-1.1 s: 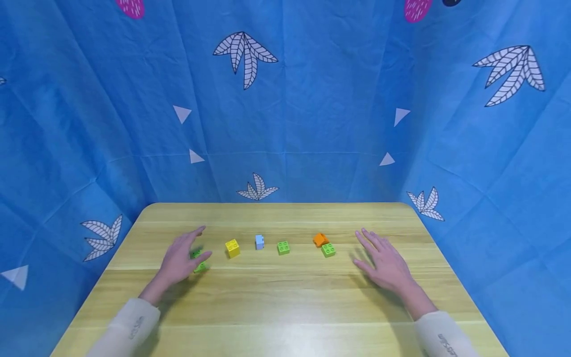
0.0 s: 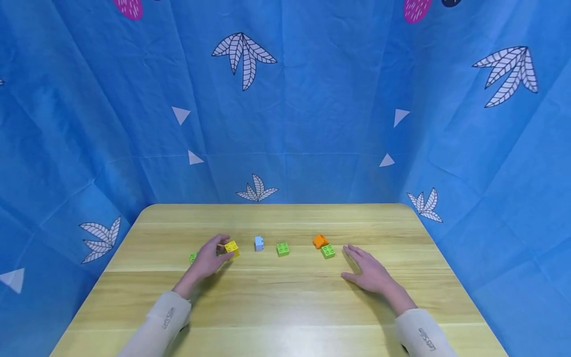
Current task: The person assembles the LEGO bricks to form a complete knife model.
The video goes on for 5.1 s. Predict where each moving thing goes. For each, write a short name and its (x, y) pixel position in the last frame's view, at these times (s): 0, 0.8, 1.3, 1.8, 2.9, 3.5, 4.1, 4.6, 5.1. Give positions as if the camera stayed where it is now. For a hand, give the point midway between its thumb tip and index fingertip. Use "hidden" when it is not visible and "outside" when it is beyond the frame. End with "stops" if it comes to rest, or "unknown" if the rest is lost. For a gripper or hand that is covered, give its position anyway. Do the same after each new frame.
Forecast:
yellow square brick: (232, 249) (233, 249) (237, 250) (254, 258) (292, 291) (299, 296) stops
left hand: (235, 244) (237, 247) (241, 247) (260, 256) (297, 288) (303, 294) (305, 299) (305, 299) (304, 294)

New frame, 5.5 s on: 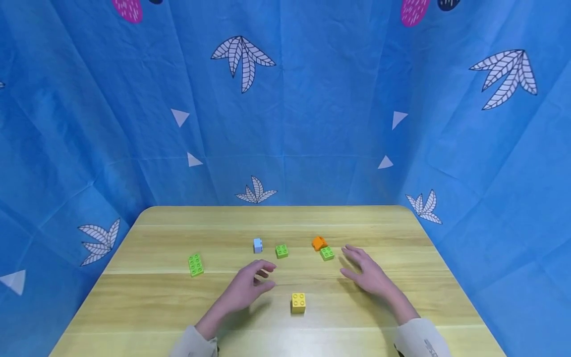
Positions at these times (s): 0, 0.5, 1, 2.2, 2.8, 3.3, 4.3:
long green 2x4 plate: (195, 265) (195, 265) (195, 265) (195, 265) (196, 265) (197, 263) (219, 262)
left hand: (278, 273) (220, 251) (197, 250) (200, 263) (202, 263) (202, 261) (225, 260)
right hand: (343, 257) (317, 269) (302, 286) (300, 299) stops

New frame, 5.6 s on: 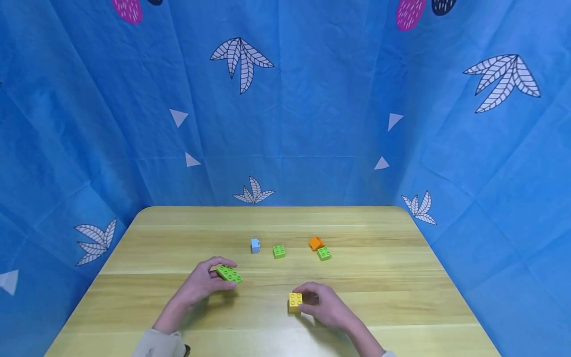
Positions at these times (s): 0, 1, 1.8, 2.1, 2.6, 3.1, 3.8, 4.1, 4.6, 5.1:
long green 2x4 plate: (229, 274) (254, 284) (278, 293) (284, 296) (289, 296) (295, 296) stops
left hand: (239, 273) (256, 279) (276, 291) (283, 296) (288, 295) (292, 296) stops

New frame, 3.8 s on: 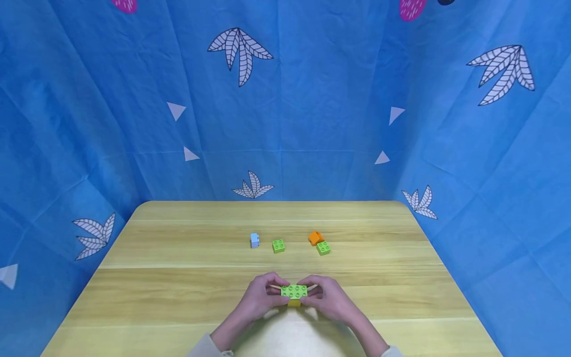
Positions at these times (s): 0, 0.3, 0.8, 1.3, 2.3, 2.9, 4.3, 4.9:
right hand: (301, 292) (301, 293) (302, 293) (302, 293) (301, 294) (301, 294) (301, 294) (318, 258)

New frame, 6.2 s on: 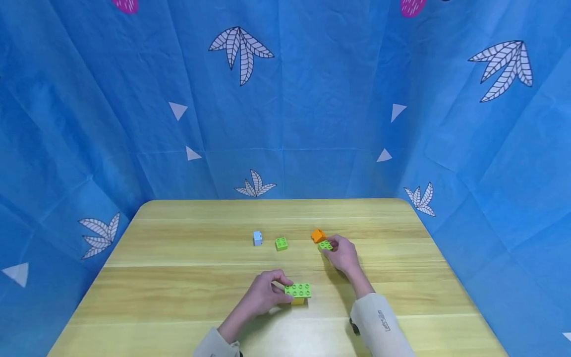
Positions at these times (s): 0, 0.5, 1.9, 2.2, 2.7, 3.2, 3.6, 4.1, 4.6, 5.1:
green square brick: (325, 246) (314, 253) (298, 282) (297, 285) stops
right hand: (327, 244) (316, 249) (298, 280) (298, 283) (298, 284) (298, 285) (297, 285) (297, 285) (297, 285) (303, 283)

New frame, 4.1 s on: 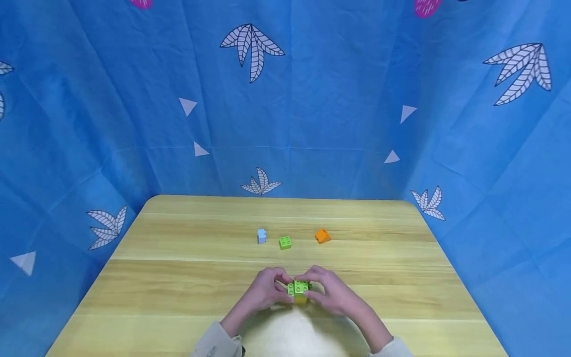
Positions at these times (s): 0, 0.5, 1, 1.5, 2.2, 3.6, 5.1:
small light blue brick: (261, 236) (261, 236) (261, 236) (261, 236) (261, 236) (262, 235) (268, 250)
left hand: (296, 292) (296, 292) (297, 293) (297, 294) (297, 293) (267, 233) (270, 248)

